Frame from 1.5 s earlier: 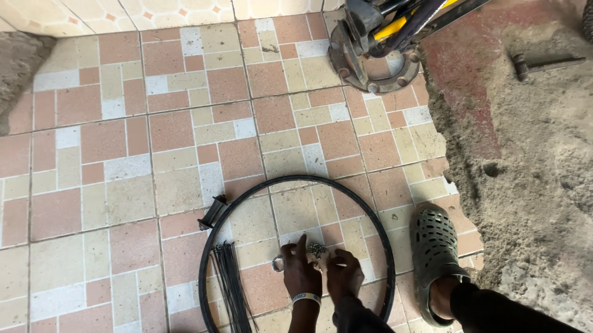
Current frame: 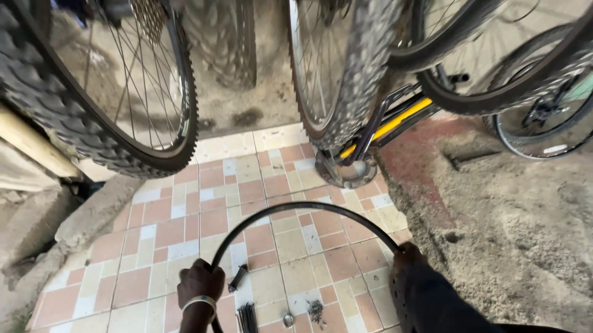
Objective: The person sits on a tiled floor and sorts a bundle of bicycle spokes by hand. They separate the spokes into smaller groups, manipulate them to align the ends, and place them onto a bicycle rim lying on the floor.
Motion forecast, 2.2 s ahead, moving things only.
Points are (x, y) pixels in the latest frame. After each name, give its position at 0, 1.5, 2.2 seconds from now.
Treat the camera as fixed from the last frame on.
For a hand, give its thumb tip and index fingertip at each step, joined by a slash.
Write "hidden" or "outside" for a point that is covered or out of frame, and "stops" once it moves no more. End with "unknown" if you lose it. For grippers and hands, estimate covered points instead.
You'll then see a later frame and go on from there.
black bicycle rim: (310, 287) (303, 304) (282, 300)
left hand: (213, 273)/(213, 273) (213, 324)/(210, 311) (231, 313)/(202, 311)
right hand: (397, 253)/(396, 253) (372, 274)/(373, 269) (325, 273)/(335, 261)

